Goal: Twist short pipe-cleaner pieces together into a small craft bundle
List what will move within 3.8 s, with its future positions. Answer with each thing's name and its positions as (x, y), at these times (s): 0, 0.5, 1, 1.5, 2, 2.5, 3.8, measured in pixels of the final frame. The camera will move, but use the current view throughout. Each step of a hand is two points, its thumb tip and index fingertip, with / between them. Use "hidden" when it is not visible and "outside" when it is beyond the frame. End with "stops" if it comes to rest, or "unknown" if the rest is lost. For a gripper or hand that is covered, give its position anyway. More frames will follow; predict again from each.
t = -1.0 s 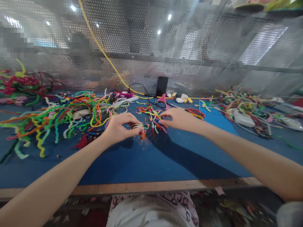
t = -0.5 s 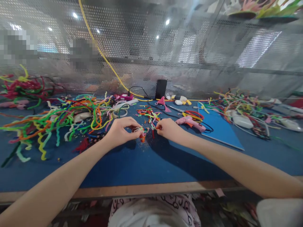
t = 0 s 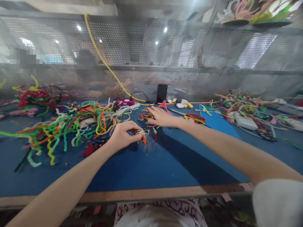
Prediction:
small multicolored pipe-cleaner bundle: (144, 136) (142, 132) (141, 130) (136, 123) (136, 122) (136, 123) (138, 125)
pile of short pipe-cleaner pieces: (150, 119) (147, 116) (144, 115) (143, 114) (146, 111) (150, 110) (150, 110)
left hand: (142, 133)/(142, 132) (141, 129)/(140, 127) (140, 127)/(140, 127) (134, 120)/(133, 120) (133, 118)/(133, 120) (135, 120)/(135, 121) (136, 122)/(135, 123)
right hand: (149, 121)/(146, 112) (151, 130)/(151, 131) (144, 117)/(143, 113) (142, 115)/(139, 111) (142, 126)/(141, 126) (156, 114)/(156, 112) (164, 103)/(166, 100)

